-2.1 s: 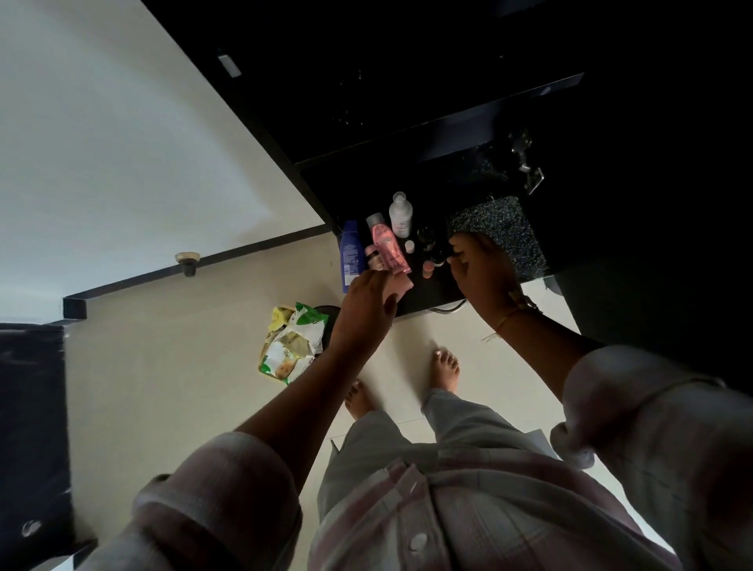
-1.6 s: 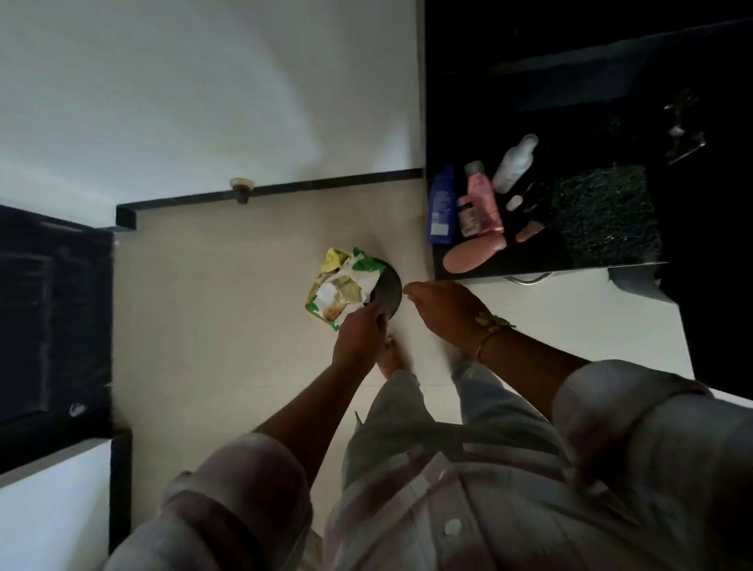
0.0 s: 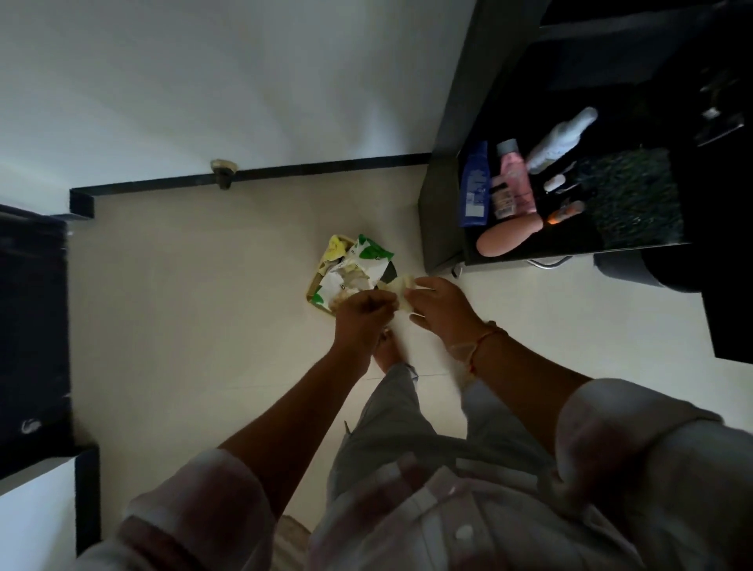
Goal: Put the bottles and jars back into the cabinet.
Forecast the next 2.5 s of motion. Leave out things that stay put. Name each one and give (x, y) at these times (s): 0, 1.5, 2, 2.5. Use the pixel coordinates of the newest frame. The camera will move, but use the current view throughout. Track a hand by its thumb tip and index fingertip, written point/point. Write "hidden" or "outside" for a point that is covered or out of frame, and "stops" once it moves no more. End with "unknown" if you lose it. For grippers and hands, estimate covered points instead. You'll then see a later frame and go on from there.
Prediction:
pale yellow wipe cloth: (400, 290) (683, 222) (625, 222) (631, 226)
right hand: (406, 291)/(411, 284) (672, 253)/(665, 236) (629, 256)/(628, 218) (626, 260)/(618, 230)

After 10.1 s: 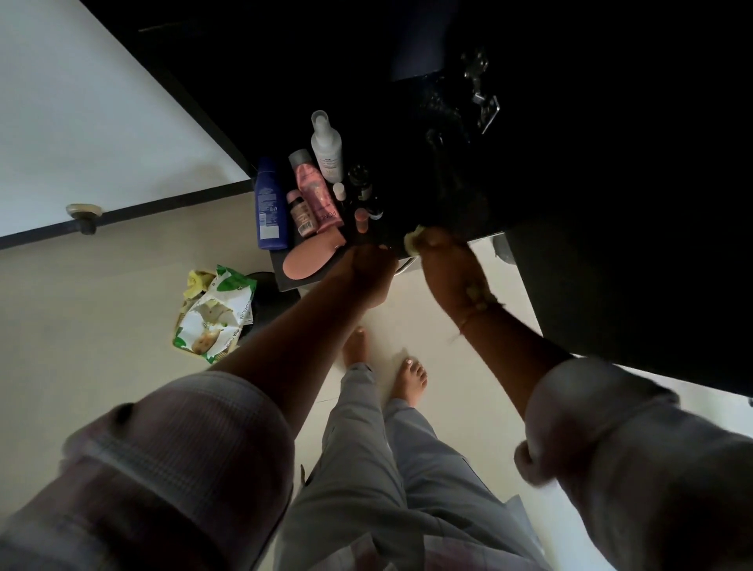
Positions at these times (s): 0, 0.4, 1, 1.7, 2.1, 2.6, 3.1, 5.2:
pale yellow wipe cloth: hidden hidden (398, 254) (410, 295) (371, 316) (239, 383) (149, 358) (156, 395)

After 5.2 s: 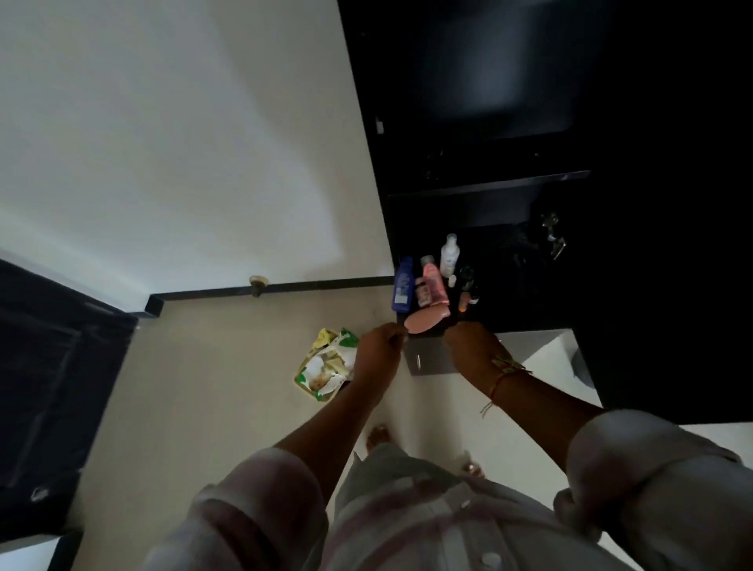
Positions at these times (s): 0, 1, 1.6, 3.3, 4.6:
white spray bottle: (449, 255) (452, 255) (451, 257) (415, 112) (417, 132)
dark dropper bottle with cream label: hidden (465, 269) (467, 265) (498, 141) (495, 143)
left hand: (399, 337)/(408, 337) (453, 248)/(462, 225) (455, 246)/(457, 236) (425, 104)/(418, 94) (429, 281)/(430, 286)
right hand: (457, 347)/(453, 346) (463, 270)/(464, 259) (469, 267)/(468, 259) (488, 134)/(505, 115) (494, 258)/(492, 258)

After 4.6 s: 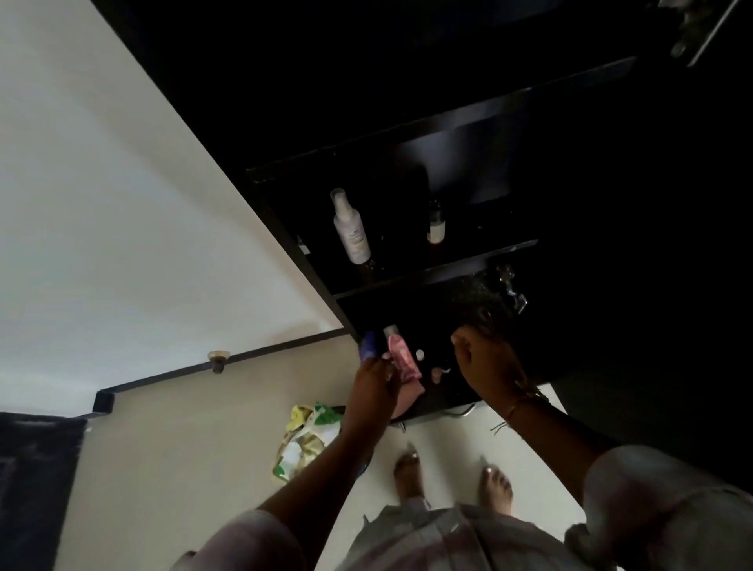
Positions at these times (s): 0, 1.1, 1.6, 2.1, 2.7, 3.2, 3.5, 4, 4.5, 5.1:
dark dropper bottle with blue label: hidden (446, 370) (453, 366) (457, 309) outside (424, 40) (418, 44) (418, 39) (419, 48) (419, 48)
peach plastic bottle: (407, 397) (412, 401) (410, 385) (401, 311) outside (338, 60) (341, 69) (342, 66) (321, 82) (321, 82)
left hand: (395, 377)/(397, 382) (410, 412)/(398, 380) (423, 396)/(405, 380) (421, 320)/(399, 317) outside (318, 65)/(328, 7) (317, 87)/(332, 27) (366, 74)/(339, 33) (428, 310)/(435, 305) (414, 388)/(410, 370)
right hand: (458, 342)/(457, 341) (456, 376)/(443, 359) (459, 370)/(453, 360) (457, 311)/(460, 295) outside outside (408, 16)/outside (423, 27)/outside (448, 285)/(456, 292) (442, 386)/(442, 378)

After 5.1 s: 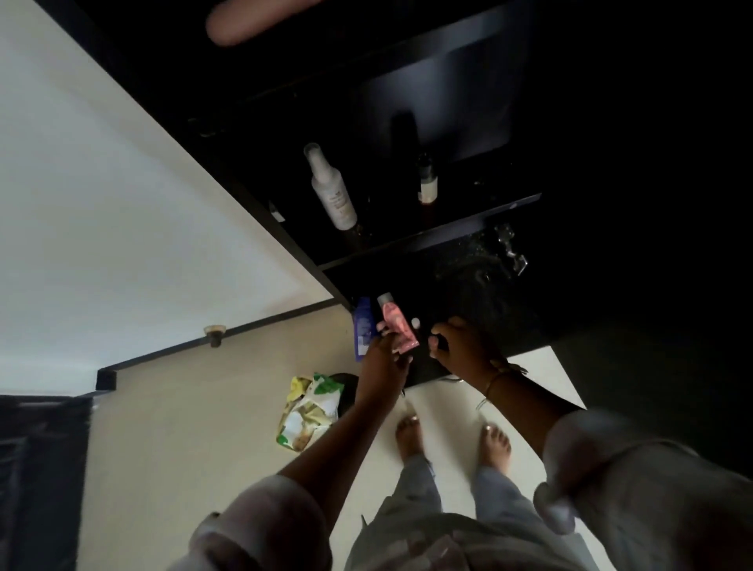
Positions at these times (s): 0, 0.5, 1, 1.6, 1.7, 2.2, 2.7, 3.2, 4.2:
nail polish with white cap: (415, 325) (419, 318) (423, 309) outside hidden hidden hidden hidden hidden
orange lip balm tube: (433, 344) (449, 329) (468, 312) (595, 11) outside hidden hidden hidden hidden
left hand: (410, 357)/(405, 340) (414, 331)/(419, 322) (426, 311)/(424, 298) (457, 1)/outside unknown
right hand: (439, 354)/(438, 345) (436, 345)/(437, 349) (460, 315)/(465, 310) (585, 22)/(606, 8) unknown

